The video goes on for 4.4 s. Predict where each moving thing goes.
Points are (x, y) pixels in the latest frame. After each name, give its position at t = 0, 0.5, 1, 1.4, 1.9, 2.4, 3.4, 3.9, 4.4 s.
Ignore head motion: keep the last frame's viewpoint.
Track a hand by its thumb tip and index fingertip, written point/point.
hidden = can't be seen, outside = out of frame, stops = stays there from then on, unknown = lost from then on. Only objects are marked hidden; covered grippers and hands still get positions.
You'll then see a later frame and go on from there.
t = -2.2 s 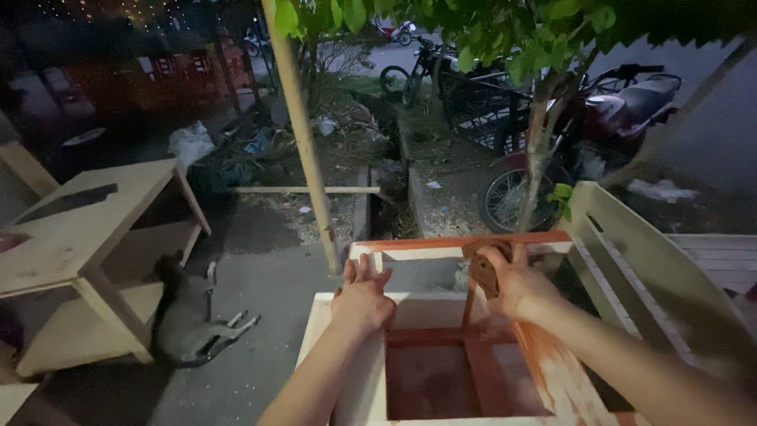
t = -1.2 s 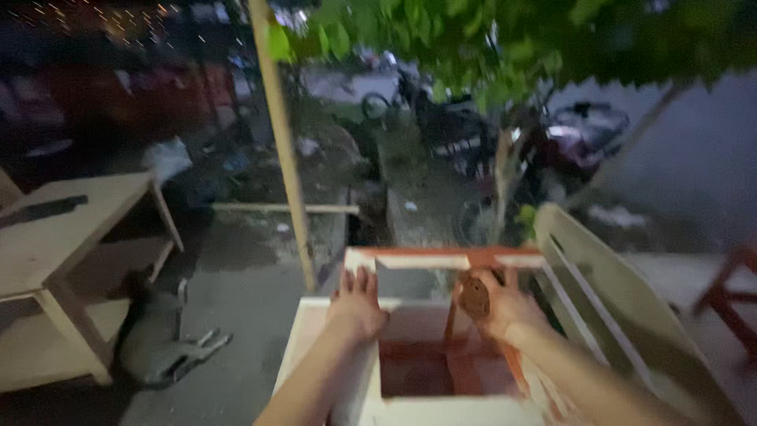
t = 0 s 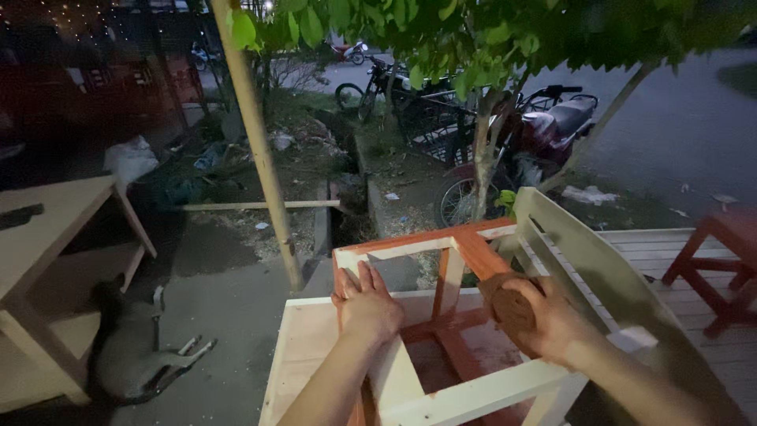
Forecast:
brown staining rag: (511, 308) (447, 245) (489, 263) (515, 336) (479, 336) (434, 345) (457, 313) (528, 294) (499, 326)
partly stained wooden furniture frame: (450, 337) (437, 338) (470, 348) (480, 354) (455, 363) (470, 370) (470, 370) (470, 370) (459, 353)
left hand: (395, 302)/(367, 263) (386, 316)/(362, 272) (399, 303)/(384, 262) (410, 303)/(397, 262) (384, 321)/(363, 281) (439, 341)/(412, 281) (448, 281)/(435, 272) (455, 260)/(441, 242) (392, 316)/(364, 270)
right hand: (515, 334)/(504, 282) (449, 260)/(450, 222) (494, 289)/(492, 244) (534, 345)/(497, 313) (448, 277)/(464, 279) (424, 240)/(443, 264) (484, 237)/(471, 237) (547, 225)/(557, 214) (489, 322)/(518, 276)

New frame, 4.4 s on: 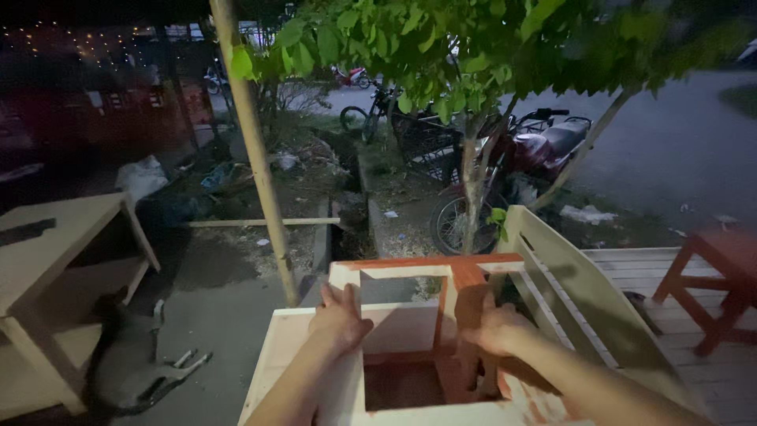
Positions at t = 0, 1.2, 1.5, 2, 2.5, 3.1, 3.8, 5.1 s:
brown staining rag: (475, 337) (520, 364) (512, 376) (531, 395) (535, 396) (523, 385) (520, 393) (525, 397)
right hand: (464, 333)/(494, 289) (519, 372)/(527, 321) (506, 381)/(506, 316) (511, 381)/(521, 315) (521, 377)/(511, 322) (509, 361)/(518, 322) (499, 376)/(503, 338) (497, 370)/(518, 331)

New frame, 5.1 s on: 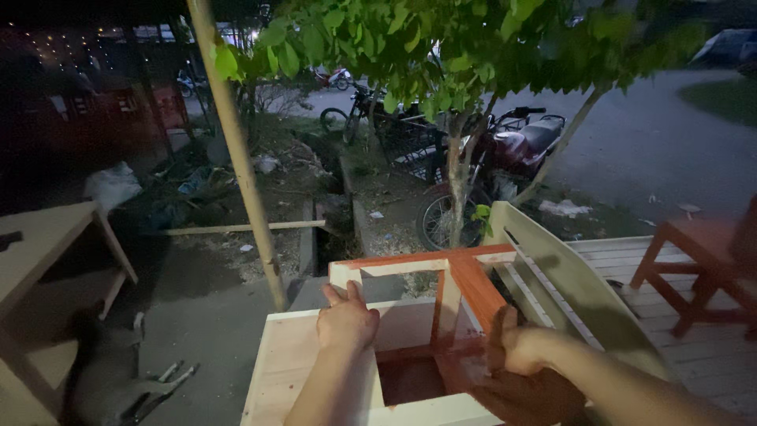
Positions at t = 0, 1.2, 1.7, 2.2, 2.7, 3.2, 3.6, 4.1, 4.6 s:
brown staining rag: (523, 386) (522, 384) (523, 381) (526, 387) (518, 377) (482, 334) (472, 318) (480, 336) (493, 360)
partly stained wooden furniture frame: (435, 359) (433, 354) (433, 356) (433, 356) (433, 351) (424, 338) (423, 329) (432, 354) (431, 361)
left hand: (371, 313)/(347, 281) (369, 313)/(346, 281) (370, 313)/(346, 280) (371, 312)/(346, 280) (374, 324)/(347, 284) (374, 330)/(347, 288) (374, 334)/(346, 291) (367, 325)/(342, 287) (365, 326)/(342, 286)
right hand: (494, 362)/(512, 322) (492, 367)/(503, 306) (512, 369)/(512, 310) (497, 367)/(514, 310) (479, 348)/(505, 300) (450, 297)/(476, 264) (438, 273)/(462, 247) (453, 306)/(461, 278) (486, 360)/(483, 310)

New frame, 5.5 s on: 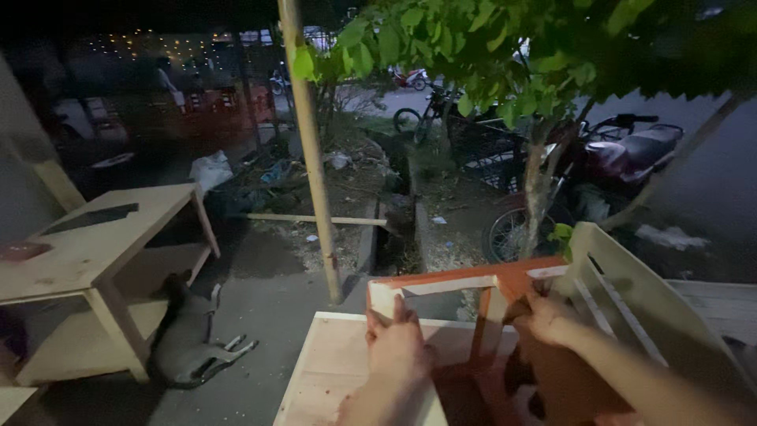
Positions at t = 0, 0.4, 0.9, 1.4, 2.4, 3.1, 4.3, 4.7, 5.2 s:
brown staining rag: (544, 361) (458, 359) (468, 357) (483, 370) (461, 330) (461, 329) (527, 383) (488, 362) (456, 321)
partly stained wooden furniture frame: (479, 373) (404, 374) (406, 375) (407, 366) (410, 351) (407, 349) (426, 376) (423, 378) (416, 372)
left hand: (429, 351)/(407, 310) (338, 358)/(314, 308) (335, 349)/(313, 306) (348, 351)/(329, 304) (362, 352)/(340, 309) (361, 351)/(341, 308) (364, 337)/(338, 296) (361, 349)/(336, 300) (349, 350)/(327, 305)
right hand: (513, 322)/(526, 276) (432, 316)/(452, 273) (473, 387)/(472, 324) (454, 332)/(475, 287) (444, 289)/(447, 287) (443, 285)/(448, 284) (502, 372)/(518, 326) (457, 318)/(469, 300) (440, 276)/(453, 258)

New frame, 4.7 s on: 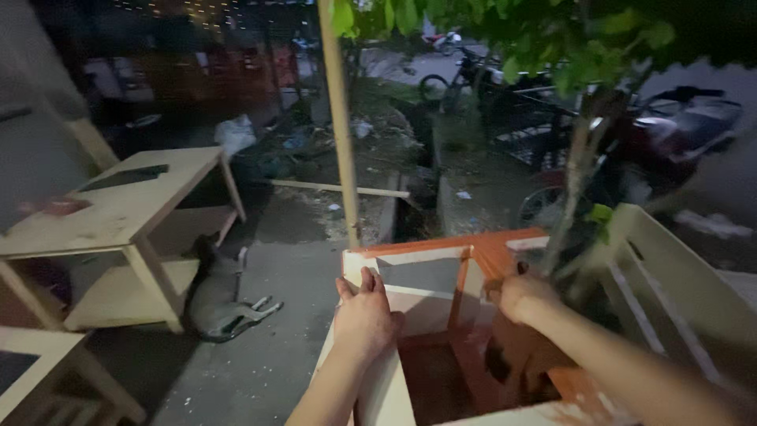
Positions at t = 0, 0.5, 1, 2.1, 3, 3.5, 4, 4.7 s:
brown staining rag: (520, 341) (488, 298) (508, 253) (458, 257) (545, 271) (511, 293) outside (530, 330)
partly stained wooden furniture frame: (461, 353) (454, 347) (468, 355) (454, 367) (447, 361) (444, 364) (434, 359) (445, 365)
left hand: (397, 320)/(371, 270) (384, 320)/(363, 274) (412, 291)/(400, 259) (422, 202)/(444, 197) (378, 312)/(364, 280) (359, 310)/(352, 274) (369, 301)/(356, 271) (378, 315)/(355, 274)
right hand: (491, 295)/(503, 278) (474, 252)/(488, 234) (529, 191)/(496, 199) (493, 287)/(485, 257) (545, 244)/(552, 232) (532, 314)/(511, 278) (653, 420)/(604, 377) (528, 390)/(528, 320)

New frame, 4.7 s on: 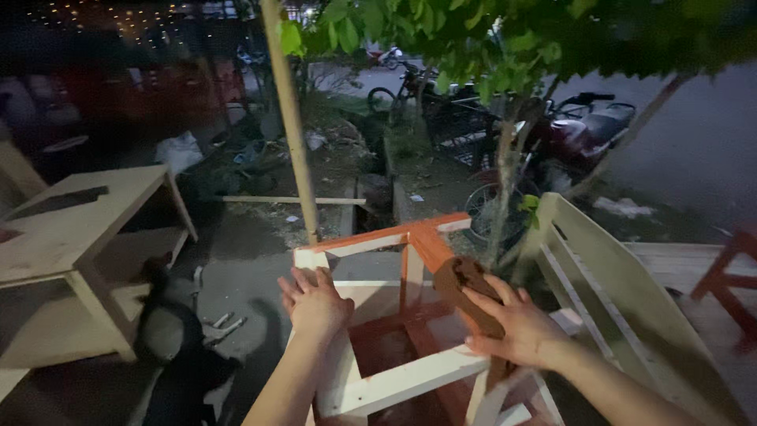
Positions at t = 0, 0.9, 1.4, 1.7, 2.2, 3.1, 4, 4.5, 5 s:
brown staining rag: (471, 296) (310, 274) (364, 269) (333, 276) (340, 276) (374, 295) (379, 303) (321, 319) (327, 322)
partly stained wooden furniture frame: (405, 337) (379, 344) (380, 343) (380, 342) (381, 341) (378, 348) (375, 345) stops
left hand: (343, 302)/(318, 268) (311, 345)/(277, 293) (310, 342)/(277, 293) (310, 343)/(279, 295) (310, 343)/(279, 294) (319, 308)/(293, 277) (303, 342)/(298, 303) (310, 344)/(250, 298) (309, 342)/(238, 297)
right hand: (472, 344)/(469, 289) (331, 282)/(309, 286) (366, 279)/(357, 253) (350, 285)/(336, 273) (324, 291)/(313, 282) (348, 253)/(349, 248) (367, 273)/(354, 252) (307, 296)/(301, 281) (304, 289)/(301, 279)

